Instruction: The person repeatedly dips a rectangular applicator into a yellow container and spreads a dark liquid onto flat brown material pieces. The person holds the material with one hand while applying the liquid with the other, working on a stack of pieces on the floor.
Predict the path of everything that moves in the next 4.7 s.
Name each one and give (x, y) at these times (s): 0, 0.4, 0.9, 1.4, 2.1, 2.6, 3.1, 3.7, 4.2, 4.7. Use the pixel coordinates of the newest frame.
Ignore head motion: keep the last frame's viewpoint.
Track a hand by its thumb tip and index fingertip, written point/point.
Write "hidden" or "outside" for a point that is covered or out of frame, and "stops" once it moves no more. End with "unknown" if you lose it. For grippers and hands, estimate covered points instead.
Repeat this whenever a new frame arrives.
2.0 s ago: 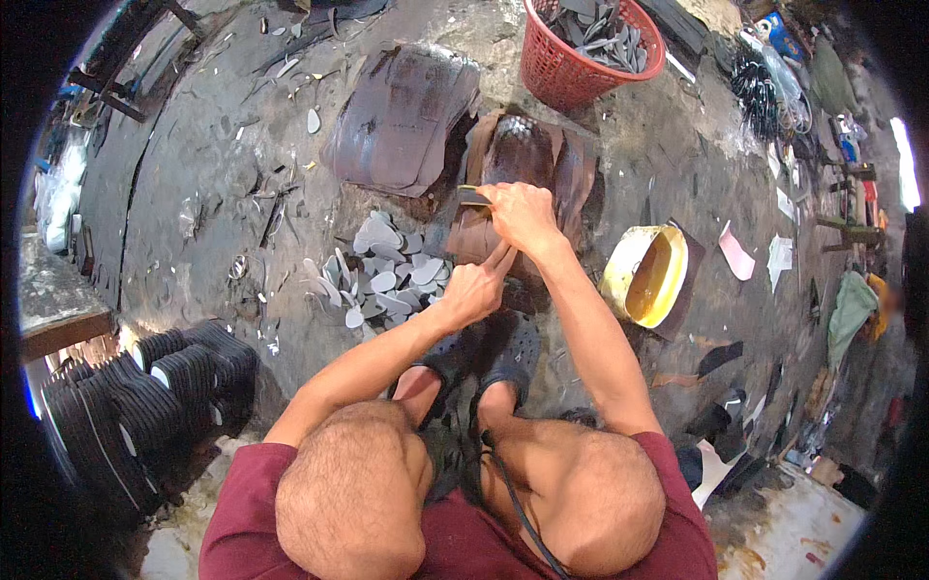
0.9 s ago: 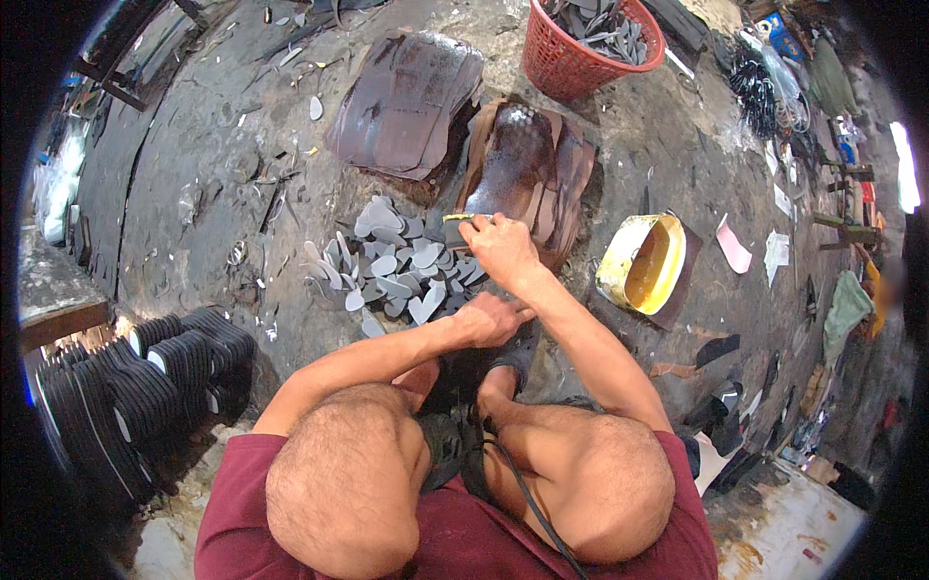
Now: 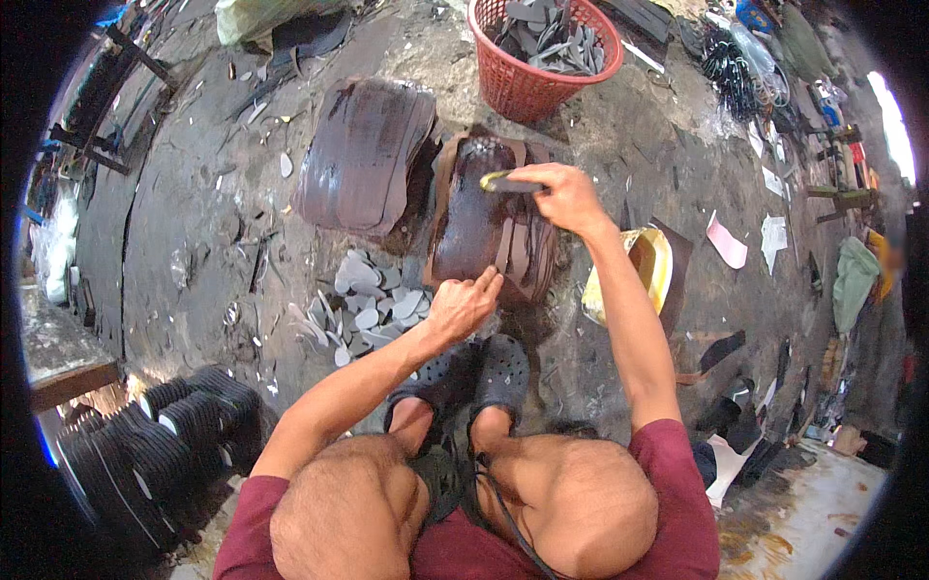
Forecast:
dark rectangular glue applicator: (511, 183) (496, 179) (505, 145) (550, 191) (532, 197) (516, 273) (507, 139) (469, 277) (541, 251) (611, 247)
brown material sheet: (478, 210) (478, 210) (478, 210) (478, 210) (478, 210) (478, 210) (478, 210) (478, 210) (490, 220) (453, 164)
left hand: (482, 303)/(497, 272) (485, 290)/(503, 262) (474, 305)/(498, 275) (476, 301)/(497, 275) (476, 293)/(492, 259) (452, 284)/(454, 261) (478, 318)/(486, 269) (414, 286)/(407, 258) (428, 268)/(425, 250) (431, 215)/(424, 186)
right hand: (536, 192)/(517, 172) (523, 184)/(497, 169) (530, 158)/(506, 145) (569, 211)/(555, 191) (540, 209)/(539, 191) (529, 284)/(525, 257) (528, 152)/(517, 133) (489, 295)/(468, 276) (551, 287)/(556, 255) (605, 262)/(619, 238)

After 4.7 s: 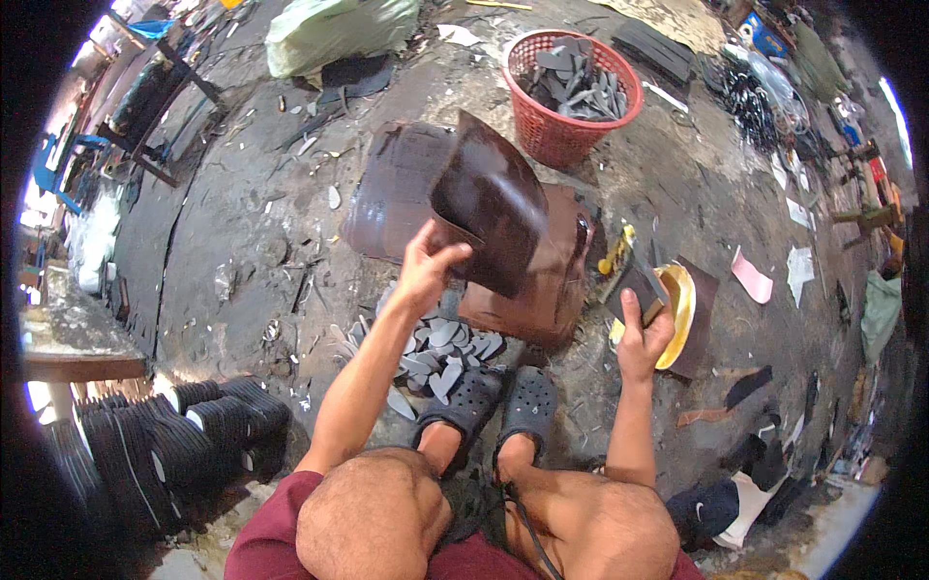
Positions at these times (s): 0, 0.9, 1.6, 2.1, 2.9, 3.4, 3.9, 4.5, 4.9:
dark rectangular glue applicator: (633, 280) (535, 225) (553, 237) (517, 178) (537, 177) (685, 308) (691, 364) (587, 212) (563, 216)
brown material sheet: (489, 203) (407, 191) stops
left hand: (468, 250)/(462, 223) (501, 335)/(521, 305) (496, 235)/(448, 209) (506, 309)/(503, 335) (507, 324)/(498, 327) (486, 313)/(500, 282) (475, 310)/(448, 259) (498, 321)/(518, 297) (497, 331)/(515, 303)
right hand: (627, 294)/(641, 272) (519, 262)/(514, 239) (566, 232)/(557, 233) (523, 163)/(524, 169) (542, 167)/(543, 163) (689, 305)/(709, 292) (703, 358)/(714, 339) (599, 204)/(613, 183) (561, 220)/(581, 201)

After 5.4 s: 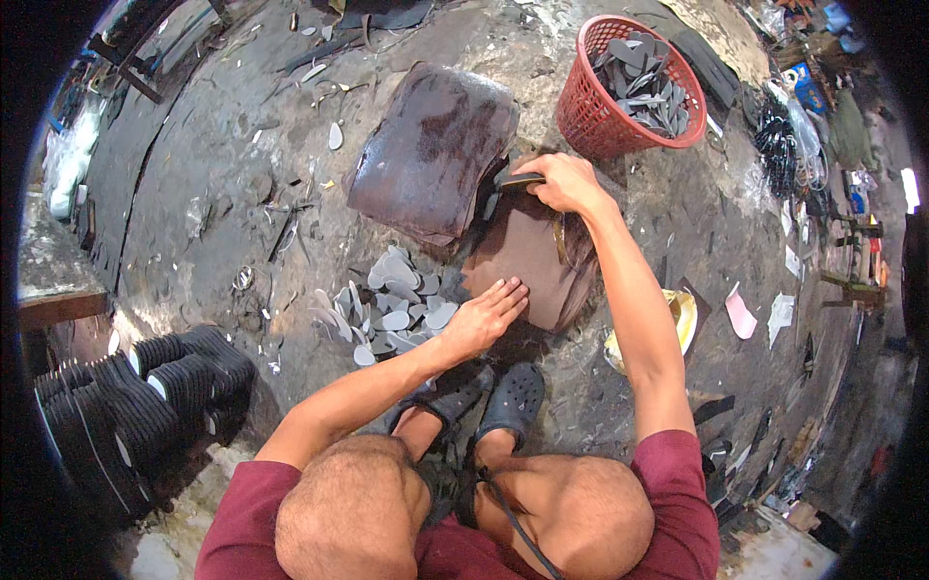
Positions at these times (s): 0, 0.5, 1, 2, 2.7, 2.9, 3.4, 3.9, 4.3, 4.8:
dark rectangular glue applicator: (520, 180) (575, 166) (558, 172) (481, 265) (563, 244) (652, 198) (561, 168) (601, 218) (578, 231) (559, 266)
left hand: (500, 323)/(524, 299) (503, 314)/(528, 291) (507, 308)/(532, 285) (523, 358)/(542, 341) (528, 360)/(558, 342) (522, 316)/(549, 295) (509, 326)/(535, 307) (512, 322)/(537, 306) (515, 318)/(544, 298) (497, 310)/(522, 289)
right hand: (539, 188)/(523, 173) (574, 177)/(586, 157) (568, 190)/(569, 171) (504, 280)/(498, 263) (573, 272)/(579, 242) (658, 220)/(659, 190) (586, 182)/(560, 167) (608, 237)/(611, 218) (589, 254)/(595, 231) (577, 281)/(570, 264)

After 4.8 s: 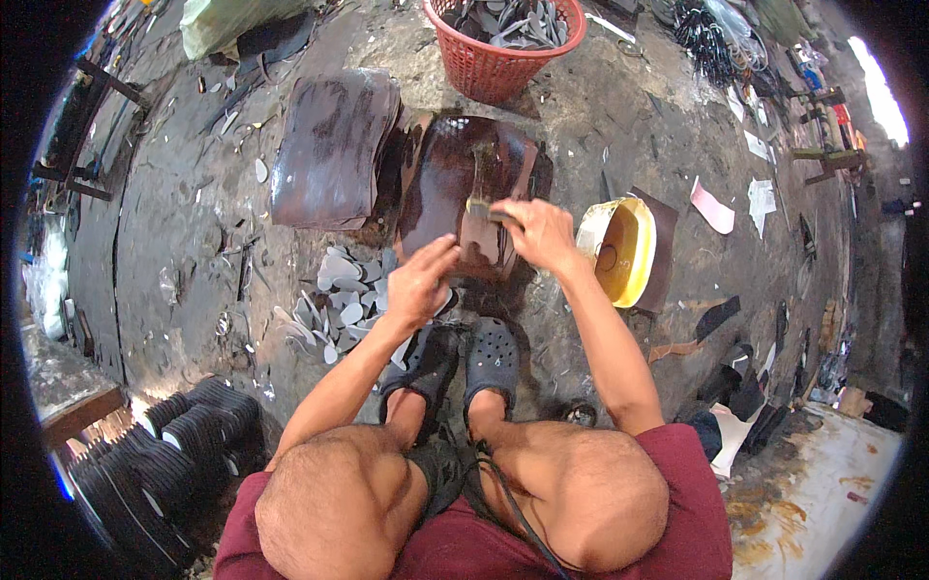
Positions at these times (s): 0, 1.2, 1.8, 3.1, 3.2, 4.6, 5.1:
dark rectangular glue applicator: (488, 213) (456, 198) (477, 276) (545, 224) (546, 220) (447, 110) (453, 125)
brown material sheet: (463, 194) (463, 194) (470, 188) (339, 152) stops
left hand: (441, 274)/(456, 246) (409, 270)/(399, 243) (429, 243)/(421, 228) (294, 190)/(287, 180) (295, 198)/(281, 188) (453, 285)/(470, 256) (456, 281)/(472, 247)
right hand: (512, 222)/(497, 208) (480, 206)/(461, 192) (495, 289)/(471, 278) (542, 239)/(550, 214) (548, 235)/(556, 211) (454, 126)/(454, 104) (466, 137)/(468, 117)

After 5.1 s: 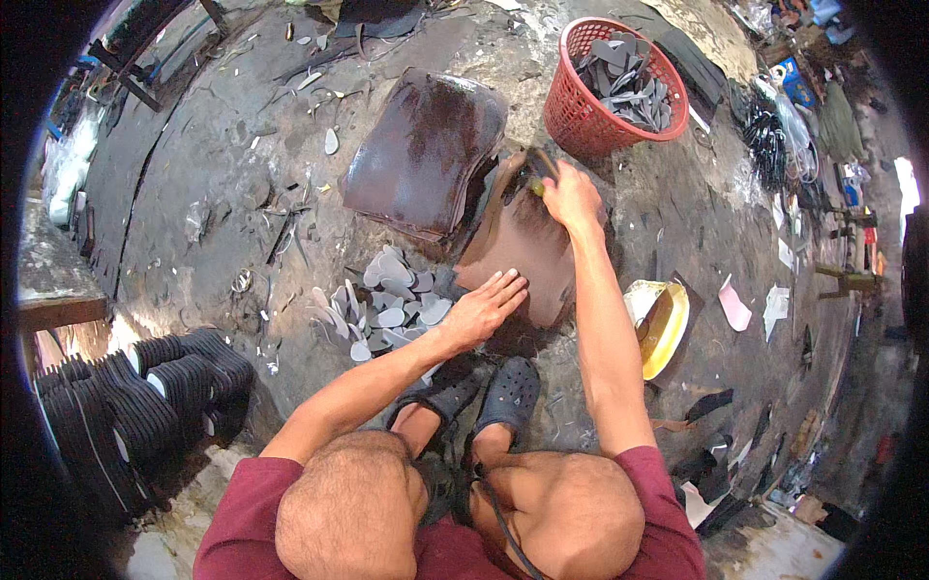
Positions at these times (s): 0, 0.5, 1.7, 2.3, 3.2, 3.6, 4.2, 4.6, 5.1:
dark rectangular glue applicator: (541, 167) (540, 173) (554, 246) (543, 176) (578, 233) (563, 238) (536, 334) (519, 225) (524, 233)
left hand: (501, 315)/(527, 289) (505, 317)/(530, 288) (529, 349)/(552, 329) (507, 319)/(532, 295) (504, 308)/(533, 286) (504, 309)/(531, 291) (484, 301)/(501, 280) (489, 328)/(518, 293) (479, 308)/(495, 285)
right hand: (550, 183)/(556, 164) (545, 197)/(534, 179) (559, 279)/(562, 256) (569, 185)/(546, 171) (590, 243)/(597, 219) (577, 250)/(568, 230) (553, 348)/(543, 326) (539, 251)/(523, 227) (548, 247)/(531, 229)

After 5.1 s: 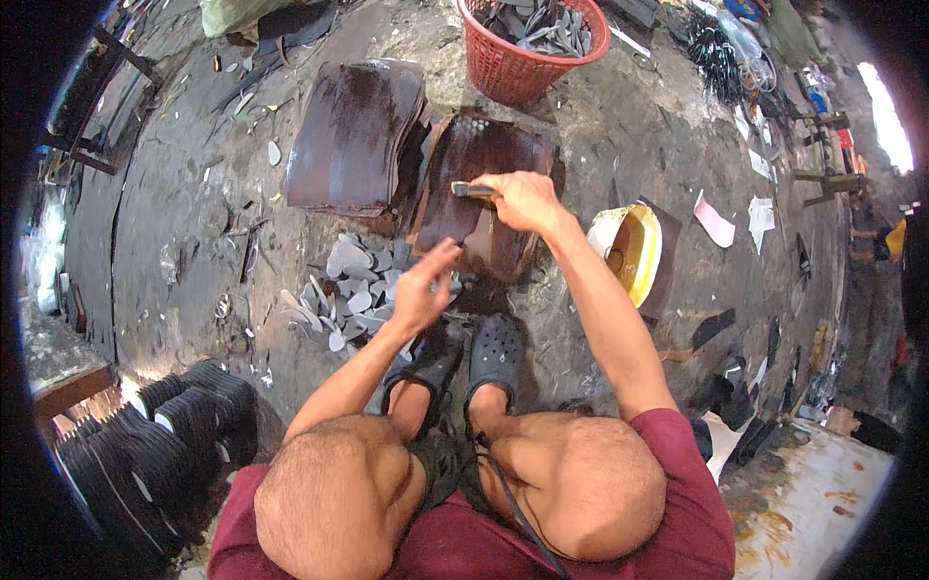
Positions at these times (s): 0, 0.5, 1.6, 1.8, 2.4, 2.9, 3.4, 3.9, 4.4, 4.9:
dark rectangular glue applicator: (473, 190) (483, 265) (603, 224) (616, 222) (622, 225) (537, 127) (505, 133) (489, 155) (467, 260) (513, 190)
brown material sheet: (483, 196) (483, 196) (492, 177) (484, 140) (362, 127) stops
left hand: (445, 273)/(455, 247) (420, 268)/(416, 241) (470, 214)/(459, 189) (444, 164)/(444, 147) (317, 162)/(291, 151) (465, 278)/(487, 257) (467, 280)/(489, 257) (475, 266)/(491, 239) (474, 338)/(496, 323) (443, 252)/(436, 229)
right hand: (500, 198)/(479, 185) (493, 280)/(472, 262) (603, 234)/(617, 219) (619, 233)/(632, 219) (627, 233)/(642, 216) (546, 143)/(549, 117) (517, 155)/(500, 134) (504, 168)/(497, 150) (489, 269)/(468, 255) (525, 200)/(522, 175)

